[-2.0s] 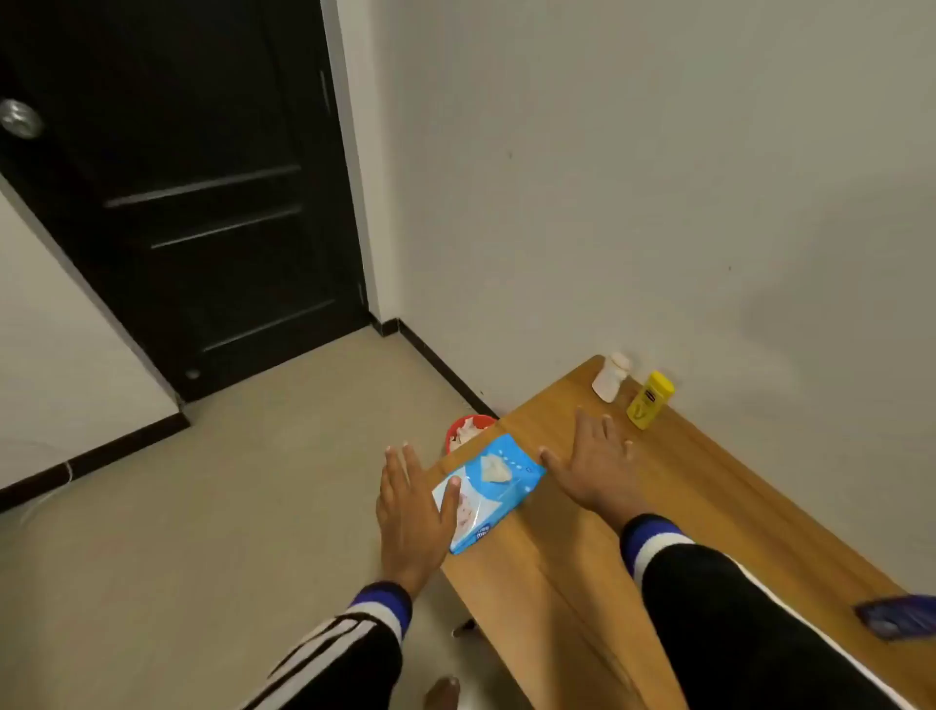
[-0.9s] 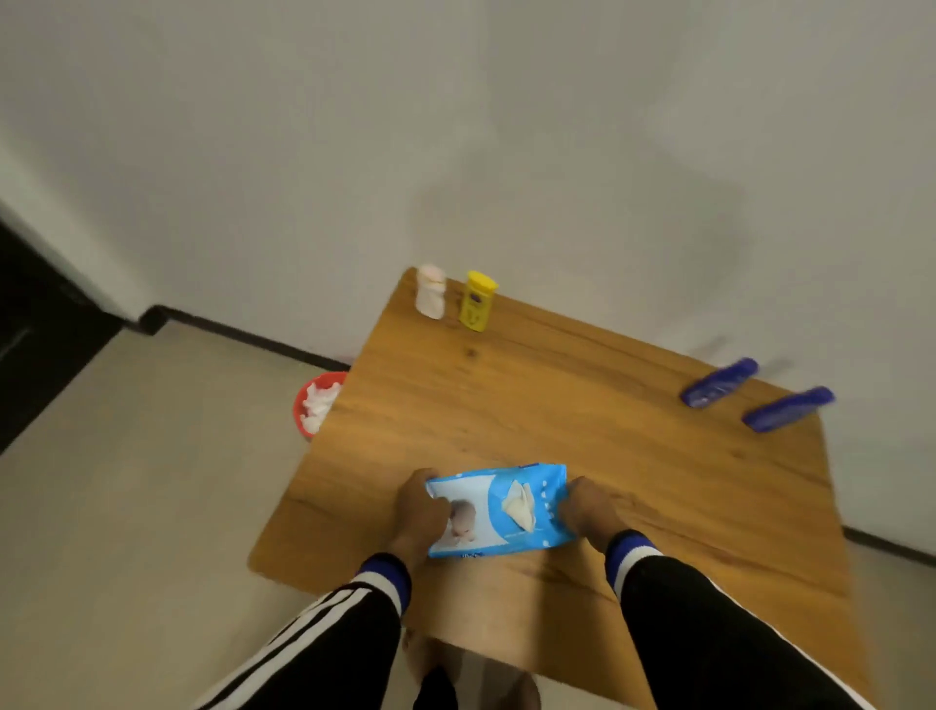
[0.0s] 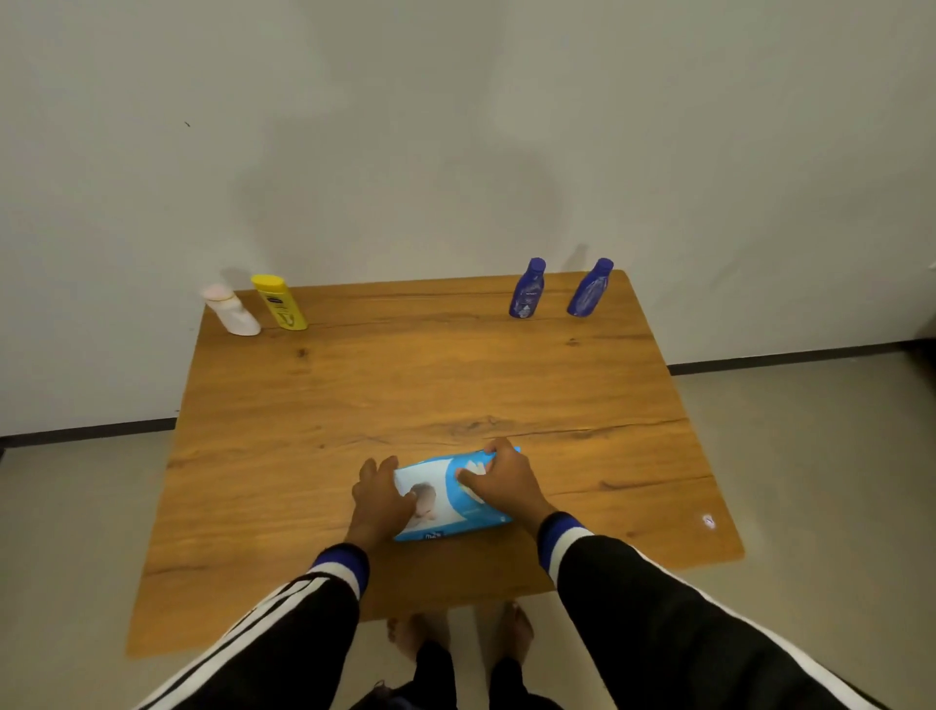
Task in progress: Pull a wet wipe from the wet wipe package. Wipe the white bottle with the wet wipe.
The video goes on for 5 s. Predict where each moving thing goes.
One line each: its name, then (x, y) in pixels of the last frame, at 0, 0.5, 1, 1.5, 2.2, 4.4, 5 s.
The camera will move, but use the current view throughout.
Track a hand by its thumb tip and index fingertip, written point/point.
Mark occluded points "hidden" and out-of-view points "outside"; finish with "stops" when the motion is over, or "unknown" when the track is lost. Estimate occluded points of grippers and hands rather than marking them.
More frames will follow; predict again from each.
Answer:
blue wet wipe package: (455, 496) (463, 506) (462, 501) (461, 505) (469, 526) (192, 571) (198, 547)
white wet wipe: (478, 481) (475, 475) (481, 465) (473, 449) (502, 414) (404, 441) (397, 447)
left hand: (413, 494)/(394, 465) (445, 485)/(447, 441) (437, 461)/(452, 436) (478, 459)/(471, 446) (510, 460)/(519, 445) (191, 601)/(184, 609) (212, 578)/(192, 598)
right hand: (460, 472)/(484, 456) (473, 467)/(472, 464) (494, 434)/(494, 432) (499, 400)/(496, 396) (522, 406)/(484, 408) (404, 409)/(382, 423) (392, 420)/(385, 426)

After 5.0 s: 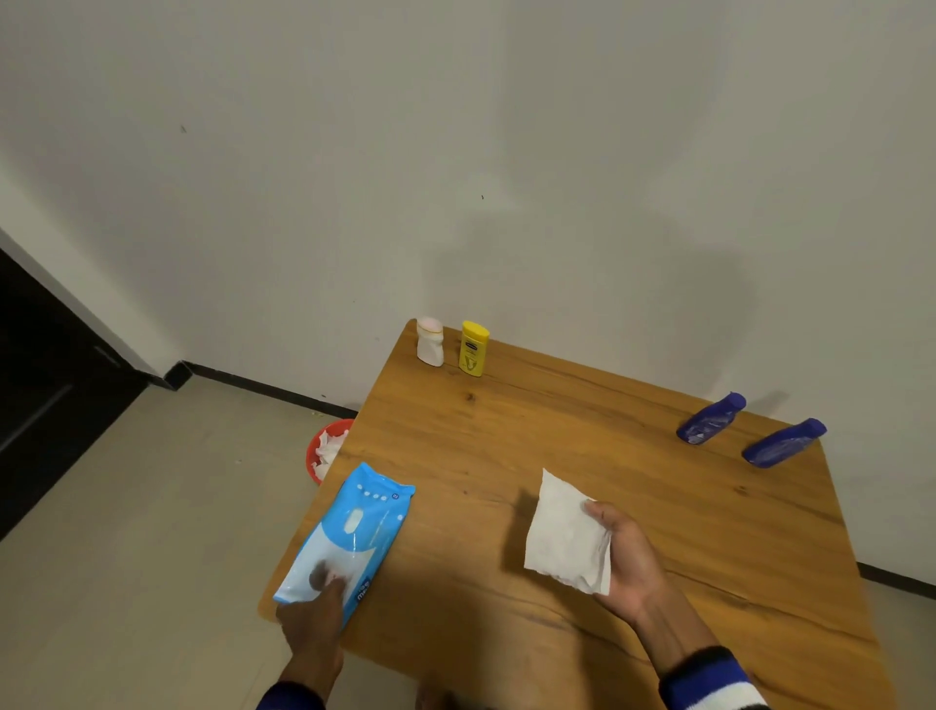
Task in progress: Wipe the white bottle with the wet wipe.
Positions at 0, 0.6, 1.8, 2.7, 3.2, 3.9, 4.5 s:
blue wet wipe package: (348, 542) (369, 526) stops
white wet wipe: (567, 536) (570, 502) (609, 472) outside (751, 500) (764, 444) (845, 430)
white bottle: (430, 341) (430, 341) (496, 341) (734, 465) (734, 430) (719, 442) (801, 496)
left hand: (349, 576)/(323, 585) (377, 391)/(377, 378) (493, 305)/(492, 300) (789, 406)/(766, 420) (769, 400)/(797, 447) (744, 385)/(783, 422) (818, 437)/(819, 435)
right hand: (576, 510)/(560, 509) (580, 470)/(563, 472) (627, 437)/(601, 437) outside (736, 523)/(749, 436) (742, 479)/(782, 400) (838, 432)/(810, 447)

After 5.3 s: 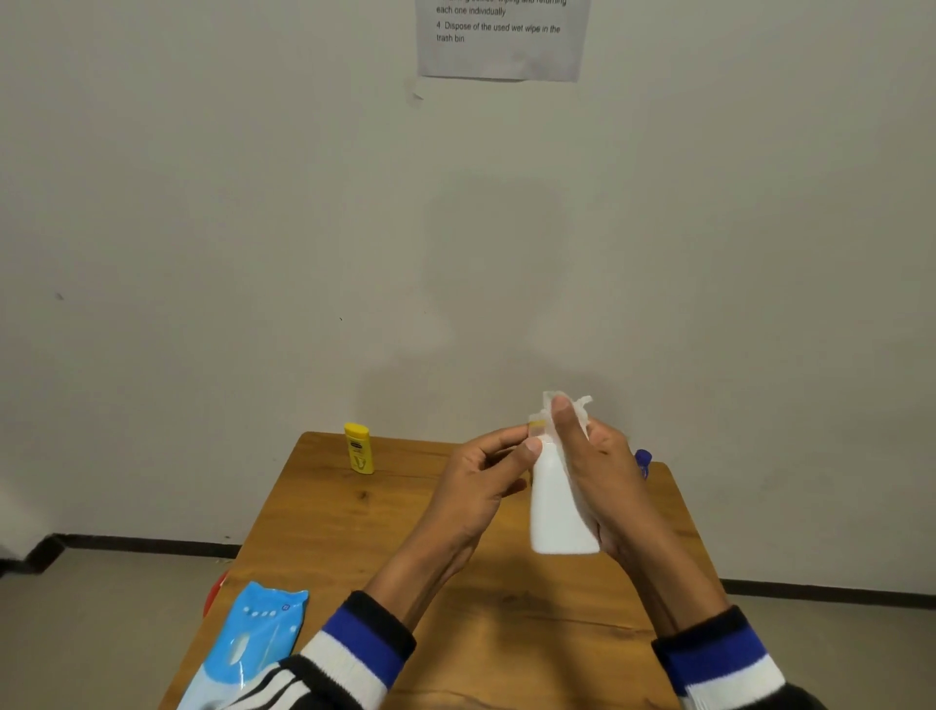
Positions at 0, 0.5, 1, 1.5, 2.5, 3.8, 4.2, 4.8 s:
white wet wipe: (565, 410) (553, 431) (524, 457) (538, 421) (505, 486) (482, 545) (471, 529) (454, 507)
white bottle: (560, 490) (535, 487) (509, 494) (514, 462) (498, 452) (439, 449) (452, 438) (471, 422)
left hand: (534, 438)/(546, 426) (512, 436)/(528, 432) (495, 407)/(517, 419) (497, 408)/(491, 400) (489, 397)/(489, 405) (433, 380)/(444, 403) unknown
right hand: (553, 403)/(539, 426) (546, 425)/(516, 458) (511, 448)/(494, 484) (545, 433)/(529, 436) (487, 479)/(486, 465) (498, 542)/(484, 477) unknown

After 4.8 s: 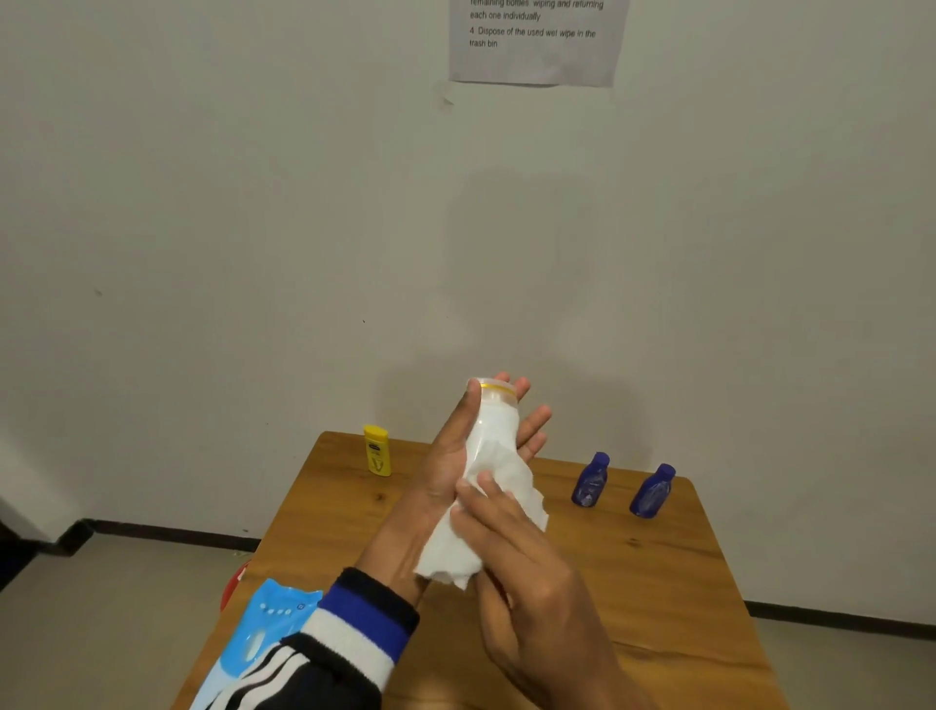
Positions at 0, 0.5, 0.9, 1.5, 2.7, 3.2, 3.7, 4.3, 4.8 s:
white wet wipe: (475, 520) (501, 452) (583, 403) (511, 419) (486, 424) (477, 433) (533, 474) (493, 450) (515, 397)
white bottle: (493, 432) (503, 410) (475, 435) (472, 427) (493, 387) (481, 399) (466, 449) (479, 434) (490, 464)
left hand: (488, 387)/(507, 386) (495, 381)/(513, 382) (509, 433)/(502, 394) (510, 433)/(513, 388) (391, 343)/(509, 353) (447, 355)/(509, 373) (435, 367)/(485, 404) (446, 374)/(487, 391) (454, 371)/(535, 391)
right hand: (476, 553)/(461, 493) (513, 489)/(491, 450) (600, 409)/(590, 374) (534, 435)/(506, 391) (491, 458)/(468, 422) (498, 448)/(474, 411) (544, 473)/(514, 449) (483, 456)/(479, 448) (521, 448)/(487, 412)

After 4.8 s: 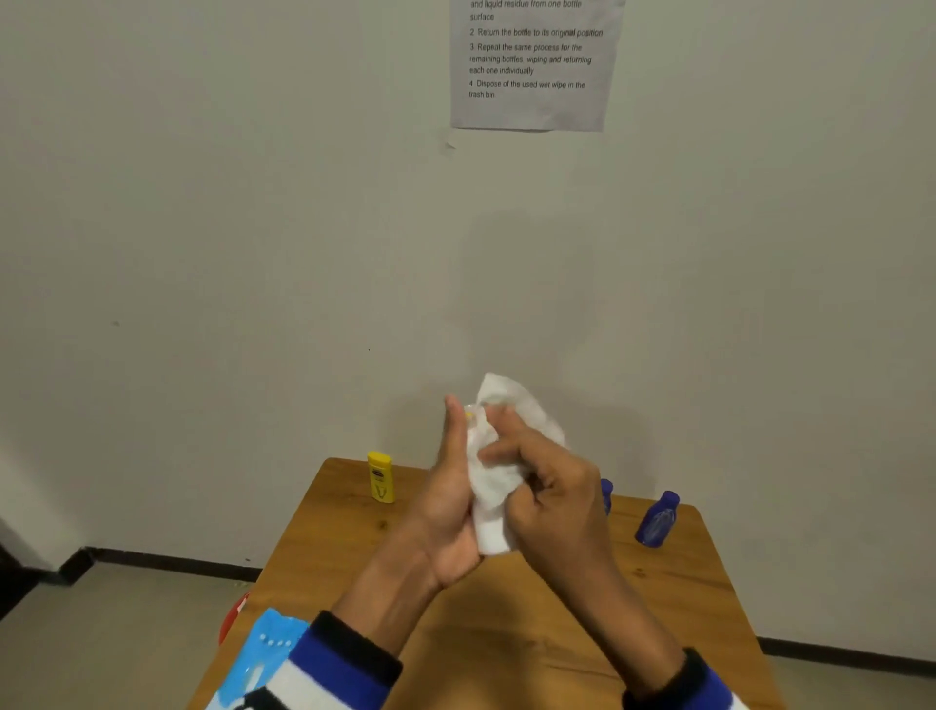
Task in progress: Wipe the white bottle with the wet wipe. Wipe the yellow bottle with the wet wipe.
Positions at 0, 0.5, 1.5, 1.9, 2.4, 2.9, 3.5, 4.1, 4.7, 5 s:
white wet wipe: (512, 425) (483, 478) (498, 547) (526, 534) (539, 509) (500, 512) (497, 530) (561, 525) (453, 546) (350, 557)
white bottle: (488, 490) (470, 522) (479, 524) (501, 542) hidden hidden (460, 477) (352, 479) (301, 454) (266, 460)
left hand: (454, 399)/(532, 418) (430, 426)/(504, 440) (437, 447)/(500, 458) (458, 465)/(527, 470) (532, 474)/(540, 466) (473, 448)/(525, 452) (430, 408)/(466, 412) (366, 442)/(356, 421) (309, 449)/(311, 429) (274, 454)/(274, 435)
right hand: (518, 474)/(485, 438) (509, 490)/(474, 457) (519, 587)/(482, 526) (535, 553)/(522, 484) (526, 527)/(533, 457) (486, 553)/(506, 460) (499, 570)/(490, 488) (564, 508)/(553, 501) (451, 533)/(450, 535) (355, 542)/(354, 542)

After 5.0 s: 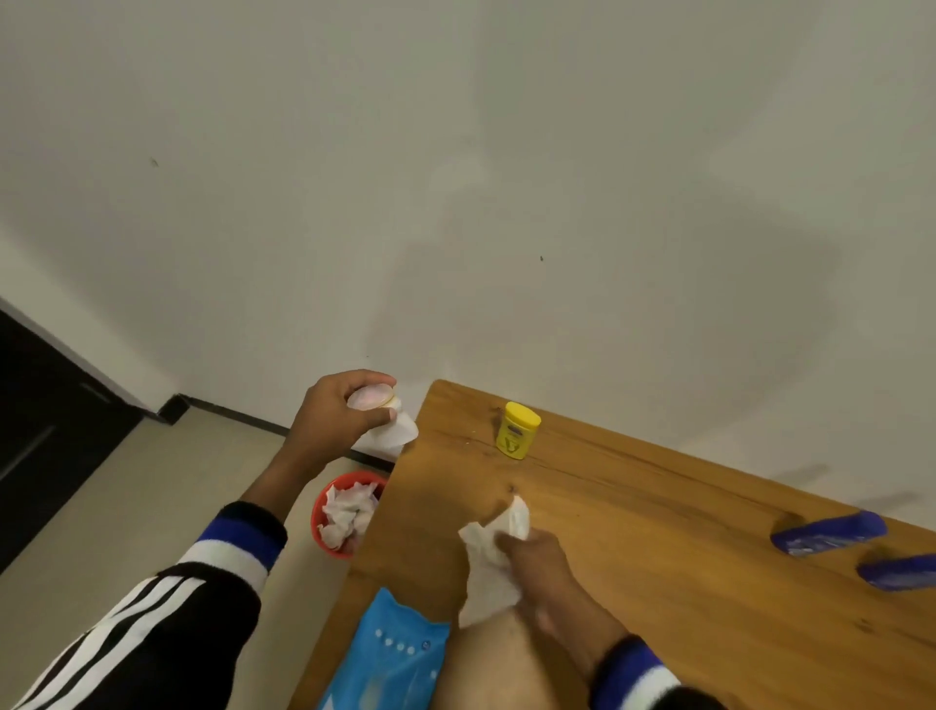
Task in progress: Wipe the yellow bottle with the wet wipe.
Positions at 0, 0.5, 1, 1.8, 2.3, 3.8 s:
white wet wipe: (491, 561) (460, 444) (453, 430) (432, 459) (491, 485) (560, 659)
white bottle: (383, 420) (372, 409) (365, 421) (369, 414) (374, 436) (444, 490)
left hand: (393, 411)/(394, 383) (385, 407)/(386, 383) (377, 422)/(373, 398) (382, 418)/(378, 391) (387, 434)/(385, 405) (441, 489)/(441, 451)
right hand: (500, 544)/(495, 537) (424, 476)/(442, 443) (407, 472)/(435, 432) (409, 503)/(419, 455) (460, 520)/(476, 476) outside/(541, 652)

